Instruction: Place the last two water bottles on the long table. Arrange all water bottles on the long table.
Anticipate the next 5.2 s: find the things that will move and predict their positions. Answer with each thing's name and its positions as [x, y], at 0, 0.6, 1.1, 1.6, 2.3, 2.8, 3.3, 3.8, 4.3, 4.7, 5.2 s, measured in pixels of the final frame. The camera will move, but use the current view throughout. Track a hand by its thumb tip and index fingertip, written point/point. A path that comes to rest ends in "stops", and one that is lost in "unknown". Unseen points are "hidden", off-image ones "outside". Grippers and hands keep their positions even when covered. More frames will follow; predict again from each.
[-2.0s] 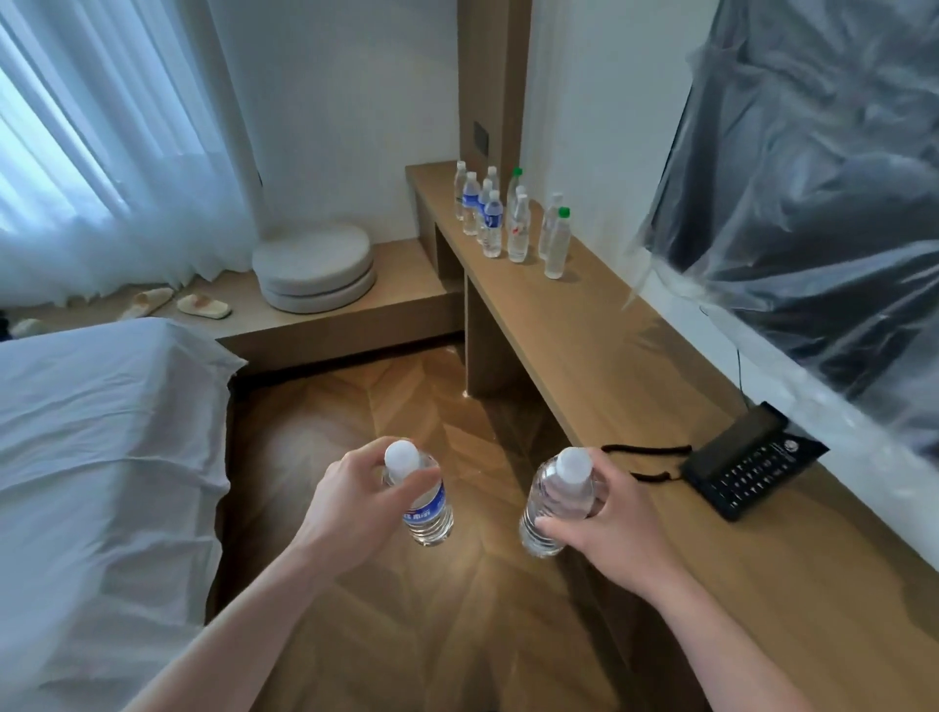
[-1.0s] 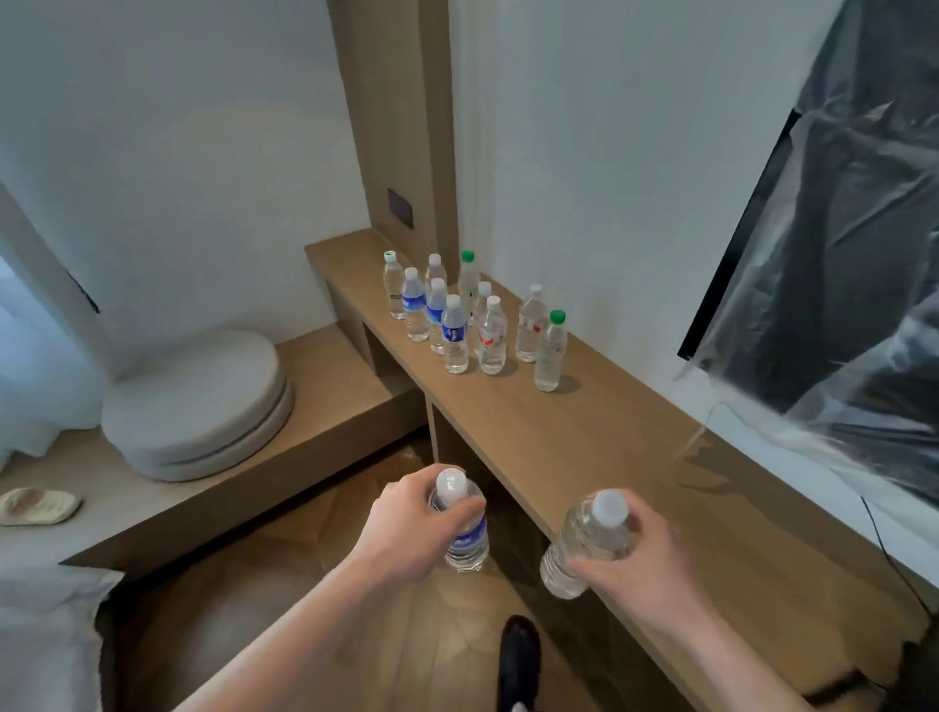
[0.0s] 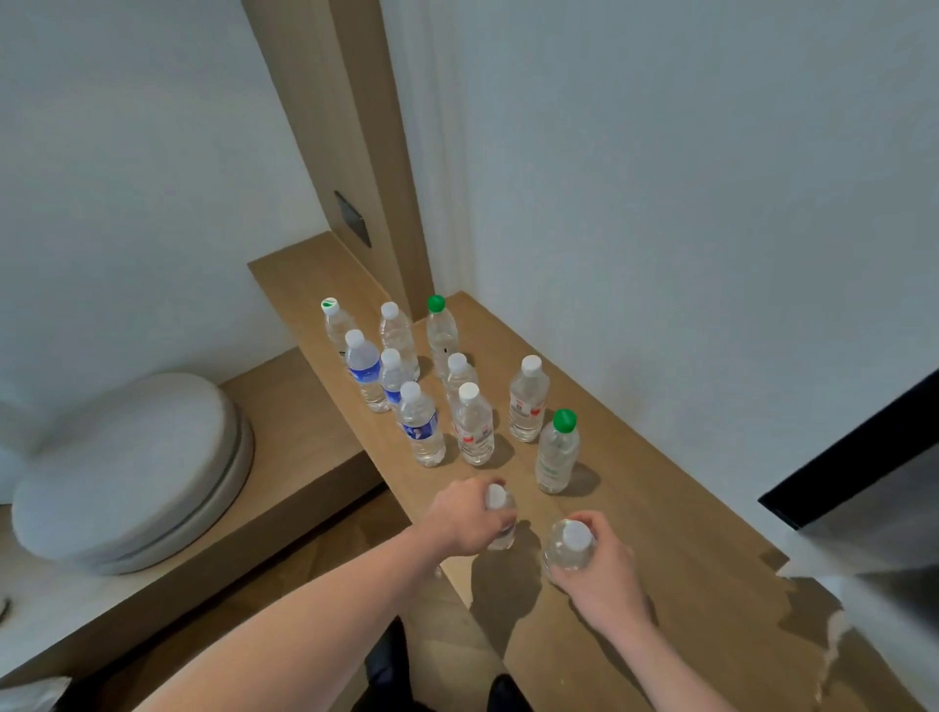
clear white-capped water bottle: [568, 548] [557, 531] [537, 500] stops
green-capped water bottle: [442, 336] [442, 336] [442, 336] [441, 336] [466, 287] [473, 283] [472, 287] [474, 290] [470, 287] [464, 282] [468, 272]
green-capped water bottle: [556, 452] [556, 452] [556, 452] [559, 448] [551, 324] [490, 299] [485, 287] [485, 286] [480, 283] [470, 274] [473, 275]
left hand: [516, 507]/[500, 476] [494, 494]/[498, 458] [389, 275]/[395, 269] [436, 309]/[444, 293] [466, 254]/[471, 246] [460, 239]/[474, 246] [460, 244]/[477, 246] [475, 249]/[474, 242] [467, 244]/[465, 238] [459, 238]/[459, 230] [376, 282]/[399, 279]
right hand: [546, 565]/[565, 532] [527, 529]/[568, 483] [517, 418]/[544, 389] [563, 419]/[576, 410] [550, 291]/[560, 283] [489, 269]/[499, 262] [482, 257]/[495, 251] [485, 264]/[505, 251] [480, 258]/[490, 254] [473, 252]/[489, 242] [460, 340]/[474, 327]

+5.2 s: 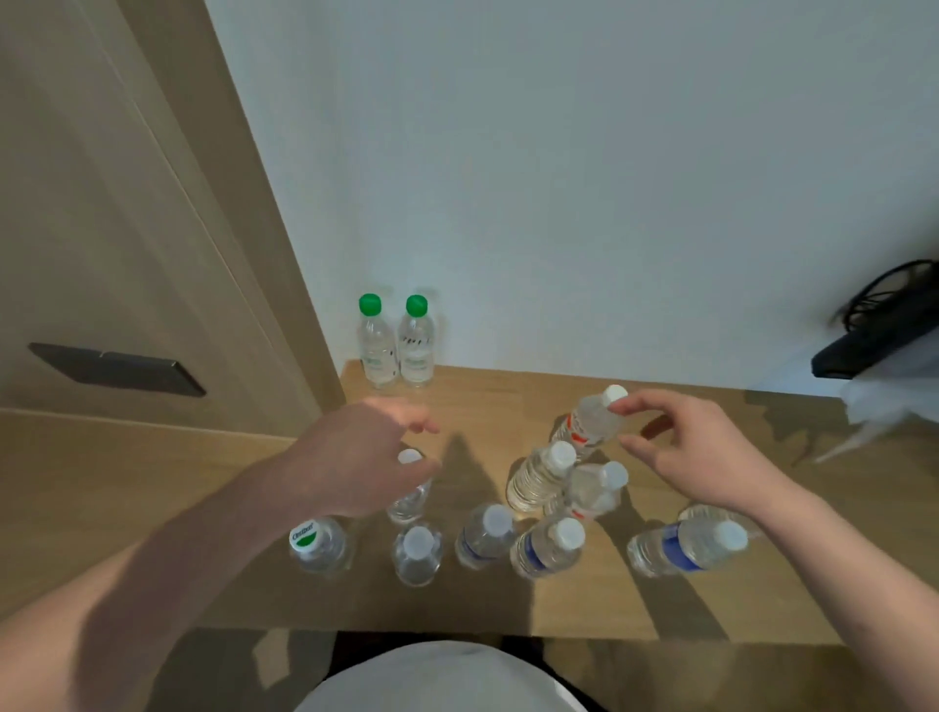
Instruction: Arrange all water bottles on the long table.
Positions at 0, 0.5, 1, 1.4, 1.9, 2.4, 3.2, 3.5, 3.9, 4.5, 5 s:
red-label water bottle: [590, 421] [590, 421] [597, 424] [523, 371] [456, 348] [458, 355] [454, 332] stops
red-label water bottle: [590, 490] [590, 490] [596, 488] [594, 393] [496, 348] [491, 350] [498, 347] stops
clear unlabeled water bottle: [409, 489] [409, 489] [409, 489] [409, 489] [409, 489] [409, 489] [417, 485] [435, 479] [522, 411] [534, 357] [536, 357]
clear ribbed water bottle: [540, 477] [540, 477] [540, 477] [540, 477] [540, 477] [540, 477] [553, 464] [563, 467] [595, 431] [575, 357] [566, 353]
left hand: [439, 452]/[440, 420] [562, 426]/[564, 390] [614, 399]/[611, 379] [531, 336]/[529, 319] [448, 319]/[460, 306] [459, 329]/[467, 293] [421, 467]/[422, 435] [453, 436]/[436, 418] [536, 358]/[506, 342] [544, 316]/[524, 307] [544, 324]/[520, 309]
right hand: [620, 437]/[612, 410] [614, 499]/[597, 457] [623, 474]/[625, 466] [601, 361]/[606, 354] [507, 319]/[506, 310] [500, 331]/[498, 303] [574, 449]/[567, 426] [595, 454]/[584, 427] [616, 407]/[611, 385] [595, 332]/[580, 319] [587, 340]/[572, 310]

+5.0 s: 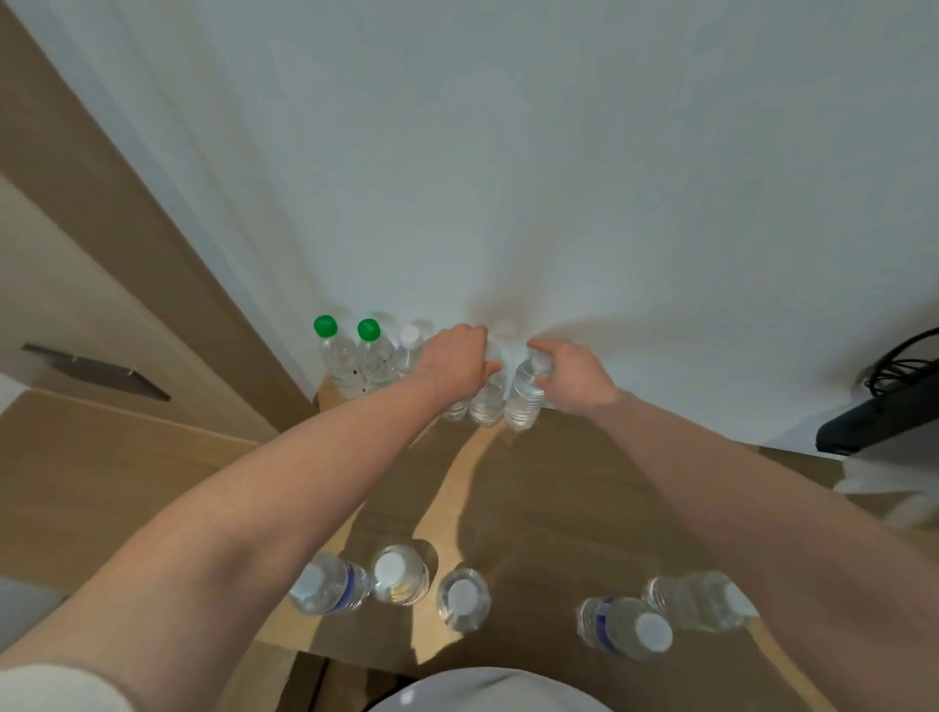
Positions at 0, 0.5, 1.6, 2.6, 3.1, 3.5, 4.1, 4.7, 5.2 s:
water bottle with green-and-white cap: [238, 573] [238, 573] [283, 464] [324, 399] [325, 399] [322, 388] stops
blue-label water bottle: [330, 584] [330, 584] [356, 460] [358, 403] stops
blue-label water bottle: [399, 574] [399, 574] [399, 574] [399, 574] [399, 574] [399, 574] [402, 575] [402, 468] [406, 410]
blue-label water bottle: [464, 599] [464, 599] [464, 599] [464, 599] [464, 599] [464, 599] [460, 602] [441, 485] [433, 418]
left hand: [496, 360]/[475, 341] [264, 491]/[272, 469] [275, 441]/[257, 431] [305, 371]/[305, 363] [307, 376]/[301, 365] [293, 434]/[296, 393] [395, 583]/[405, 544] [390, 456]/[386, 445] [387, 380]/[383, 378]
right hand: [543, 380]/[536, 346] [435, 573]/[419, 536] [344, 438]/[353, 420] [349, 374]/[357, 363] [352, 383]/[354, 361] [358, 443]/[361, 402] [445, 631]/[456, 576] [444, 471]/[444, 463] [437, 391]/[440, 393]

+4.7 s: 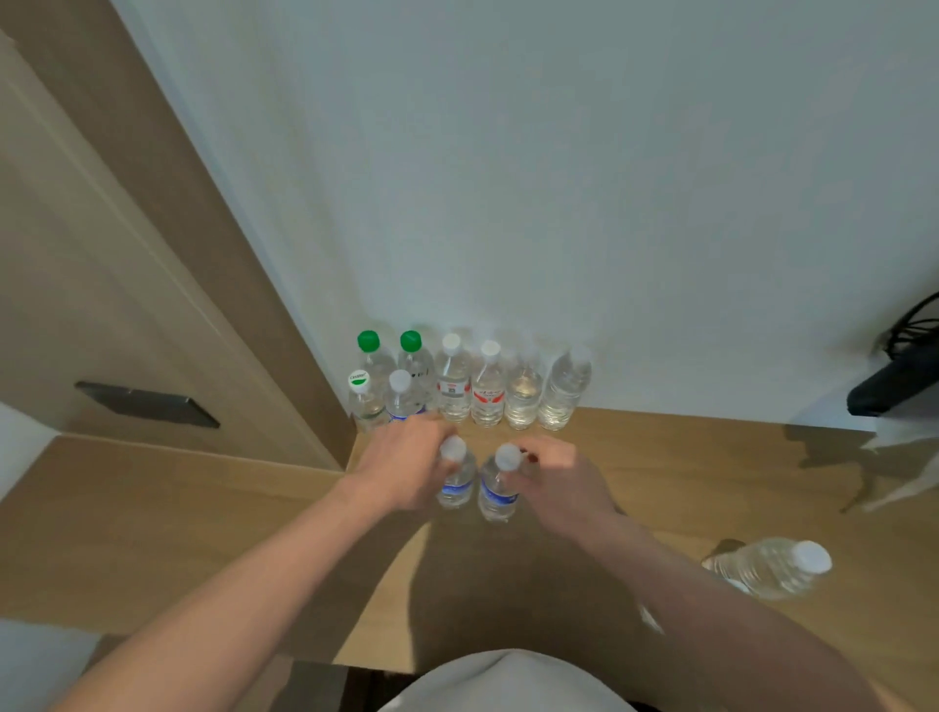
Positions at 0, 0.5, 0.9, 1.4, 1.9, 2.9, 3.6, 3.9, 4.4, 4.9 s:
blue-label water bottle: [666, 604] [666, 604] [666, 604] [666, 604] [666, 604] [663, 567] [537, 424] [536, 422] [541, 417] [554, 417]
clear white-capped water bottle: [769, 567] [769, 567] [769, 567] [769, 567] [769, 567] [756, 556] [614, 430] [584, 421] [578, 418] [588, 420]
blue-label water bottle: [455, 473] [448, 417] [448, 416] [457, 421] [444, 400] stops
blue-label water bottle: [500, 483] [482, 420] [481, 413] [496, 415] stops
left hand: [455, 456]/[449, 446] [438, 386]/[434, 384] [440, 386]/[434, 381] [470, 388]/[470, 358] [688, 556]/[681, 505] [680, 563]/[667, 532] [536, 400]/[533, 381] [532, 403]/[528, 385] [537, 398]/[530, 370] [535, 463]/[532, 411]
right hand: [508, 466]/[505, 459] [486, 393]/[488, 395] [486, 397]/[489, 387] [513, 408]/[512, 379] [809, 555]/[782, 510] [751, 545]/[737, 509] [605, 418]/[607, 399] [579, 410]/[575, 391] [569, 403]/[570, 384] [599, 450]/[597, 394]

